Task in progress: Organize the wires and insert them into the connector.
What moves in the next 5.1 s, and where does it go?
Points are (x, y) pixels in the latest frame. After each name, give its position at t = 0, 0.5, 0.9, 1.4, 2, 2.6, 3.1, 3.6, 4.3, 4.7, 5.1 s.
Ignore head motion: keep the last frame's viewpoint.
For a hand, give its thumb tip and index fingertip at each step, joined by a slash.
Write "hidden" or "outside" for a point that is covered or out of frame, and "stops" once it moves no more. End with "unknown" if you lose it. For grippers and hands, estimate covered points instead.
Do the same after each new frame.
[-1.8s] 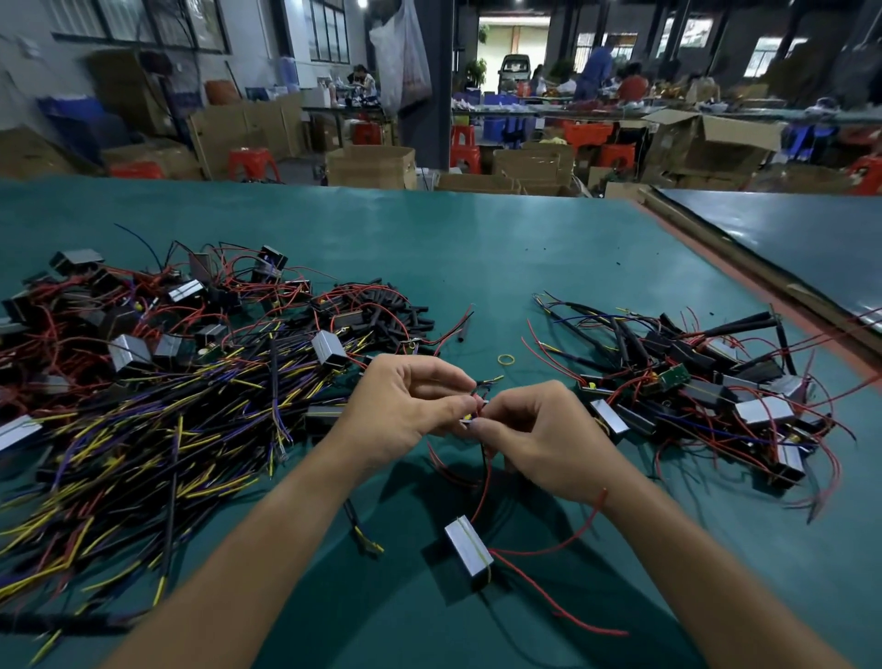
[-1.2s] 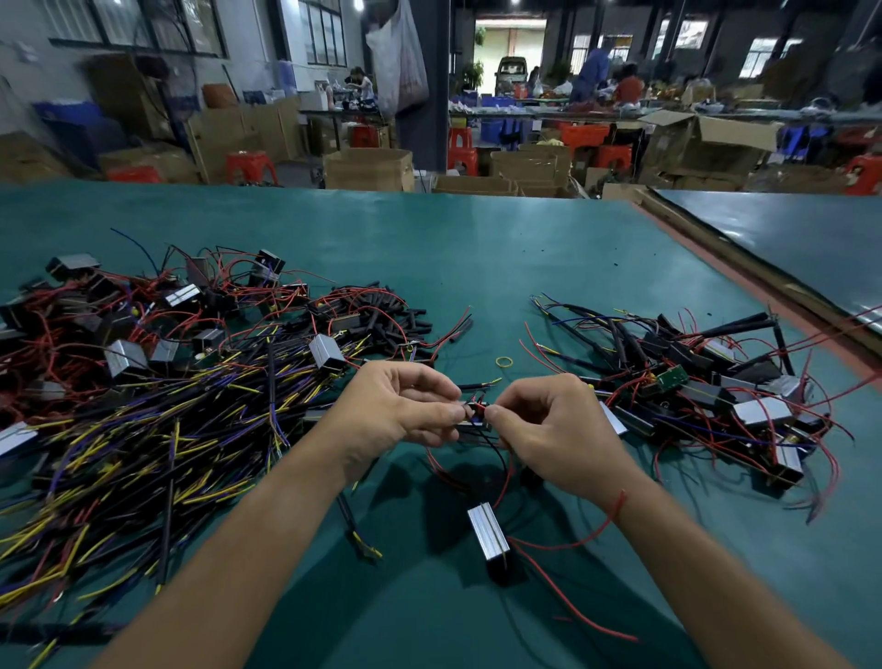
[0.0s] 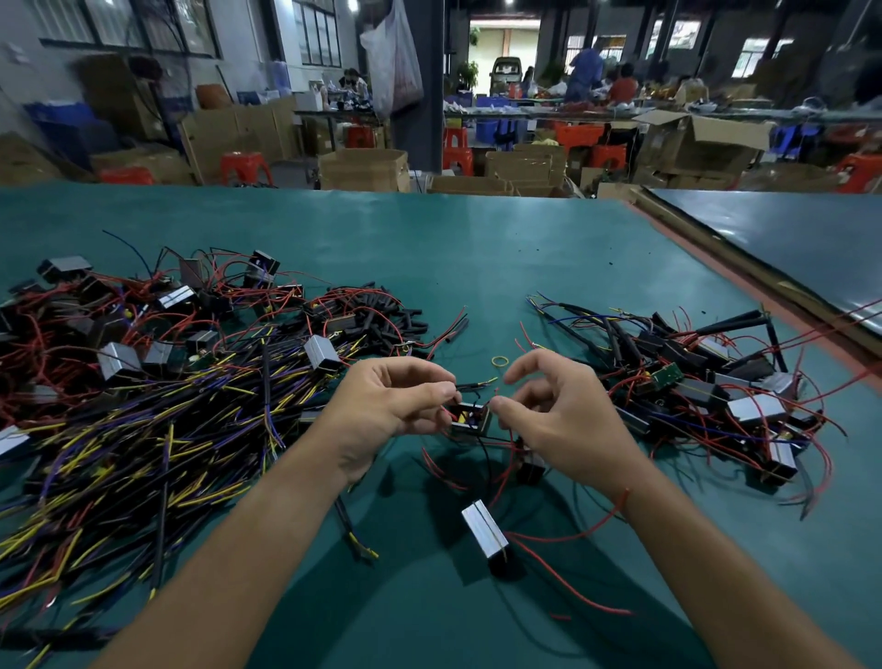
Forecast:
silver and black module assembly with red and black wires: (485, 519) (470, 503) (378, 439) (444, 495) (455, 509) (463, 521) (472, 518) (481, 520) (482, 518) (492, 511) (499, 505)
small silver module with red wires: (531, 466) (531, 466) (550, 404) hidden hidden hidden hidden hidden hidden hidden hidden
left hand: (455, 391)/(455, 385) (442, 383)/(447, 375) (360, 321)/(369, 315) (437, 361)/(439, 358) (470, 387)/(479, 400) (373, 341)/(377, 324) (377, 332)/(378, 333) (444, 370)/(434, 371) (464, 383)/(462, 380) (457, 420)/(461, 373) (485, 377)/(491, 359)
right hand: (491, 400)/(501, 389) (518, 401)/(496, 383) (520, 416)/(529, 409) (508, 384)/(507, 370) (487, 415)/(494, 428) (489, 427)/(499, 436) (478, 425)/(486, 437) (483, 422)/(487, 425) (477, 422)/(474, 426) (502, 415)/(505, 421) (500, 414)/(502, 423)

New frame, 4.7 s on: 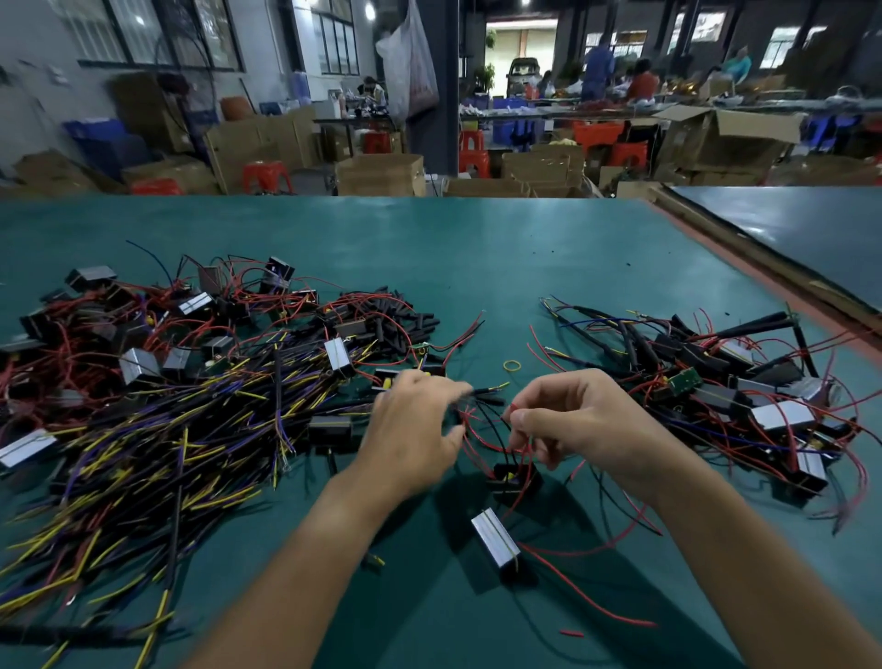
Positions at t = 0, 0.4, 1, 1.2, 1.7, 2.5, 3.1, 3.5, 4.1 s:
left hand: (466, 425)/(471, 377) (492, 382)/(498, 364) (495, 396)/(508, 379) (489, 392)/(497, 375) (457, 420)/(475, 390) (416, 426)/(449, 365) (456, 365)/(460, 332) (461, 369)/(459, 345) (456, 368)/(454, 349)
right hand: (511, 420)/(513, 427) (509, 419)/(511, 429) (509, 415)/(510, 423) (510, 414)/(512, 423) (512, 409)/(517, 416) (509, 410)/(514, 419) (482, 420)/(475, 431) (488, 411)/(486, 422) (501, 402)/(505, 406)

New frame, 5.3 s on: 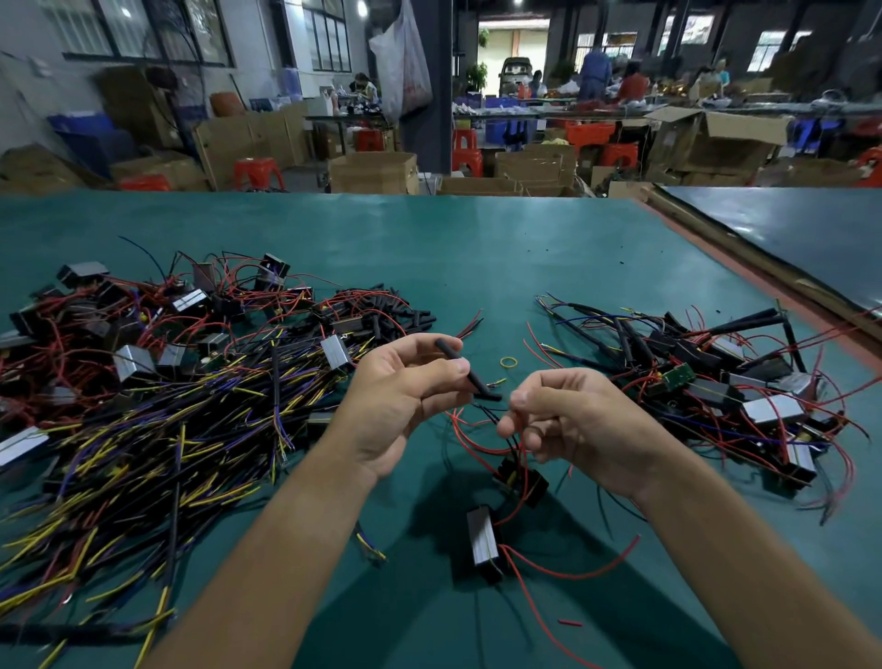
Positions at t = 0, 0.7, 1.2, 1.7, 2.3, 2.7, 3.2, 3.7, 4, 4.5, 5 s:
long black sleeve tube: (463, 367) (470, 370) (474, 377) (477, 387) (486, 400) (495, 412) (506, 419) (528, 436) (528, 442) (528, 427) (530, 415)
left hand: (467, 365)/(465, 348) (471, 369)/(469, 347) (476, 378)/(477, 353) (479, 391)/(475, 370) (489, 402)/(493, 395) (496, 415)/(502, 407) (505, 422)/(519, 398) (524, 437)/(519, 379) (479, 402)/(484, 363) (535, 482)/(503, 465) (502, 469)/(510, 465)
right hand: (508, 402)/(522, 412) (494, 420)/(495, 426) (496, 418)/(500, 423) (482, 447)/(507, 452) (488, 449)/(510, 455) (521, 481)/(504, 467) (517, 437)/(514, 437) (517, 427)/(529, 428) (519, 440)/(529, 438) (526, 417)/(532, 418) (529, 408)/(537, 408)

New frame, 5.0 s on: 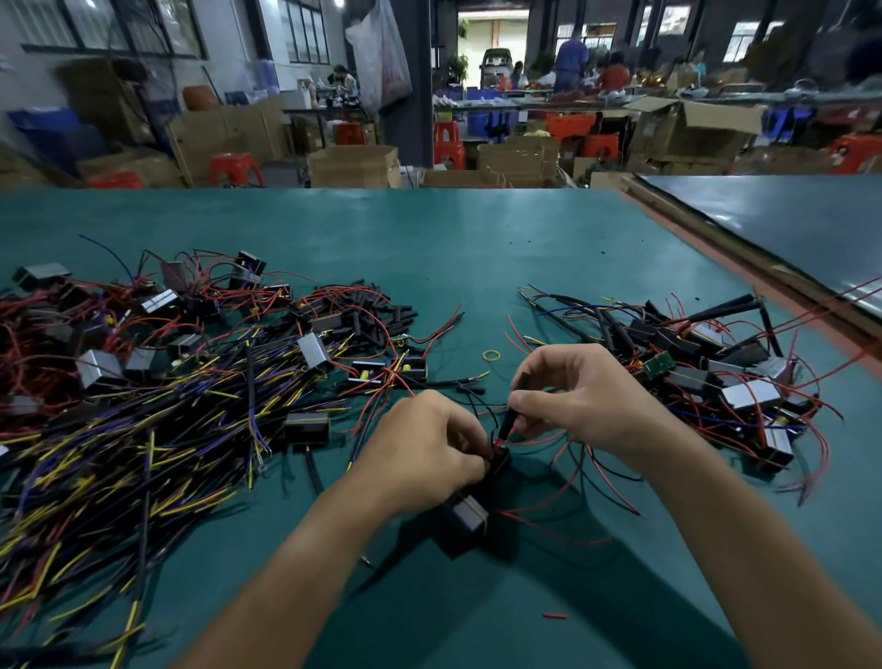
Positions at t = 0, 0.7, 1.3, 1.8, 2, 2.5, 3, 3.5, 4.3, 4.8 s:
silver and black module assembly with red and black wires: (475, 502) (488, 470) (490, 480) (491, 481) (490, 488) (500, 495) (500, 498) (498, 499) (502, 498) (504, 493)
long black sleeve tube: (513, 408) (516, 400) (512, 405) (503, 404) (509, 407) (515, 418) (510, 422) (509, 427) (514, 424) (520, 427)
left hand: (486, 463)/(493, 459) (485, 432)/(498, 425) (524, 420)/(509, 433) (514, 432)/(500, 440) (515, 443)/(502, 444) (331, 402)/(329, 384) (337, 380)/(339, 364) (384, 403)/(384, 381) (469, 362)/(467, 365) (458, 362)/(462, 352)
right hand: (511, 401)/(520, 401) (510, 401)/(522, 403) (510, 374)/(514, 392) (498, 373)/(503, 393) (505, 365)/(507, 385) (505, 372)/(509, 395) (499, 377)/(508, 402) (494, 379)/(505, 403) (504, 380)/(510, 405) (501, 373)/(515, 395)

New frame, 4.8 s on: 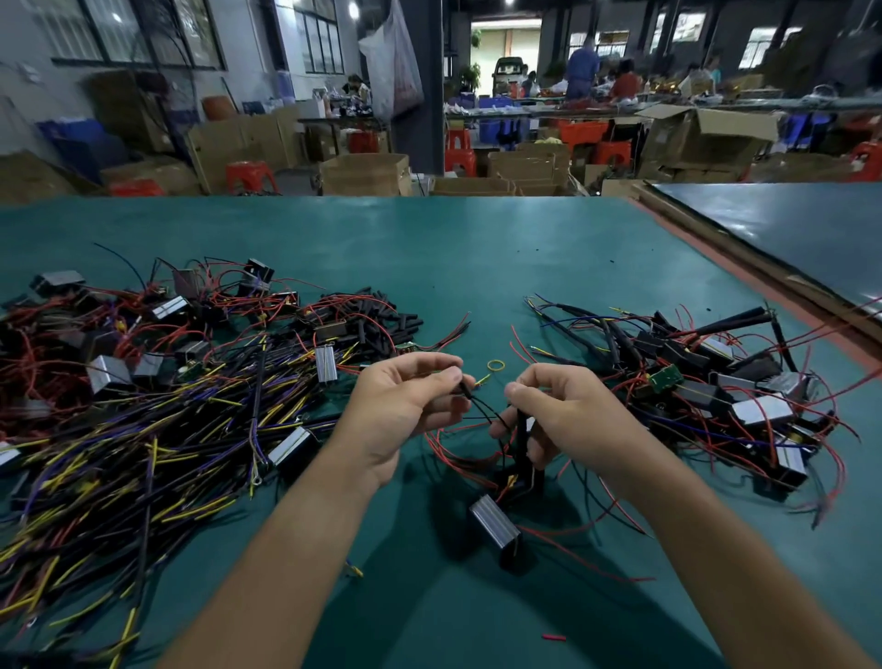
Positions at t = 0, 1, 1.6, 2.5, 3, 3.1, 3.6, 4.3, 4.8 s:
silver and black module assembly with red and black wires: (503, 509) (503, 511) (503, 500) (499, 498) (504, 498) (504, 498) (518, 489) (521, 498) (523, 497)
short black sleeve tube: (464, 390) (465, 380) (470, 422) (450, 419) hidden hidden hidden hidden (456, 424)
left hand: (459, 374)/(463, 364) (458, 366)/(460, 356) (459, 408)/(491, 411) (477, 383)/(478, 389) (480, 387)/(481, 391) (482, 386)/(482, 392) (502, 520)/(481, 489) (507, 540)/(486, 495) (480, 444)/(464, 425)
right hand: (502, 386)/(516, 409) (487, 411)/(494, 432) (493, 398)/(495, 416) (488, 401)/(491, 418) (490, 402)/(496, 421) (491, 405)/(498, 422) (514, 397)/(522, 416) (506, 401)/(513, 418) (506, 400)/(513, 417)

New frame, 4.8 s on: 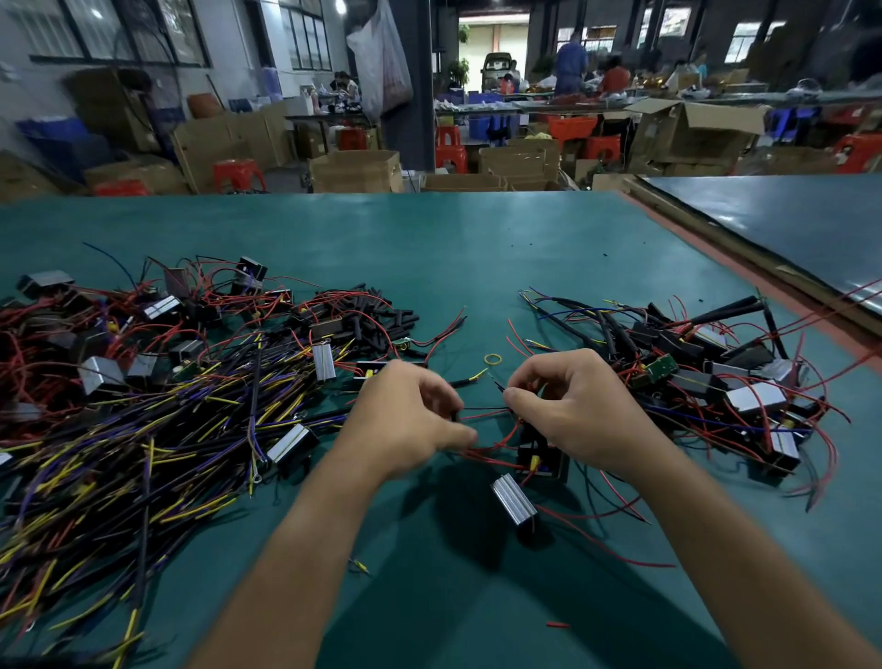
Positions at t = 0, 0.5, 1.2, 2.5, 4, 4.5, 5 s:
silver and black module assembly with red and black wires: (524, 487) (517, 496) (517, 497) (520, 496) (514, 503) (515, 503) (503, 485)
long black sleeve tube: hidden hidden hidden hidden (519, 429) (515, 414) (521, 405)
short black sleeve tube: (456, 417) hidden hidden (470, 409) (490, 402) (488, 399) hidden
left hand: (480, 436)/(464, 418) (459, 359)/(452, 344) (470, 373)/(458, 358) (481, 392)/(473, 372) (491, 385)/(461, 357) (488, 385)/(456, 351) (507, 403)/(493, 396)
right hand: (505, 392)/(512, 408) (485, 407)/(494, 424) (487, 404)/(495, 420) (498, 400)/(502, 417) (492, 421)/(507, 430) (500, 445)/(513, 444) (492, 430)/(507, 430)

